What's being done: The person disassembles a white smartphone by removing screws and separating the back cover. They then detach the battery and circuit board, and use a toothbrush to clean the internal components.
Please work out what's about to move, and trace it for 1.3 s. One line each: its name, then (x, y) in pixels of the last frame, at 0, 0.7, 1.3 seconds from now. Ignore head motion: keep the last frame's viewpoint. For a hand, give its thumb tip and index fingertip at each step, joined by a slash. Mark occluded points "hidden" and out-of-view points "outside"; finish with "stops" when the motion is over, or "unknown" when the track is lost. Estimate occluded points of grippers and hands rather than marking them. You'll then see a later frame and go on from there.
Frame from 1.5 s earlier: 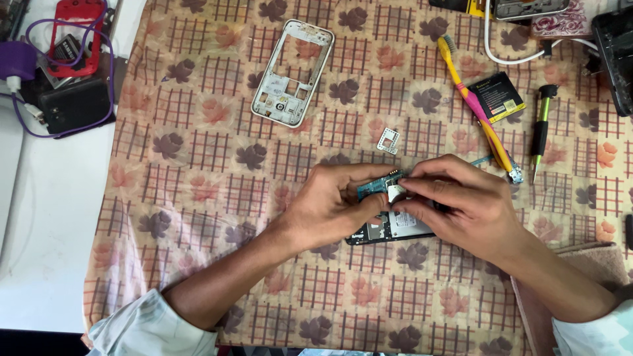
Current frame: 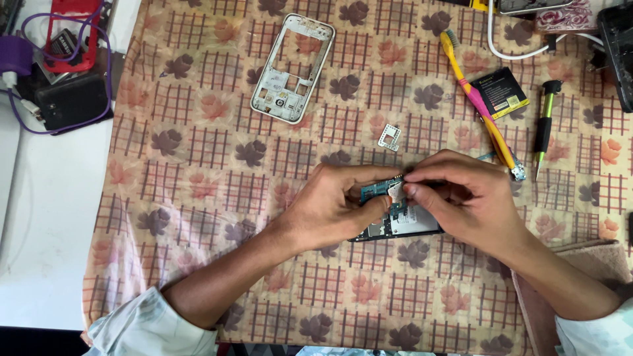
right hand: (414, 190)/(408, 176) (409, 195)/(409, 179) (402, 197)/(403, 175)

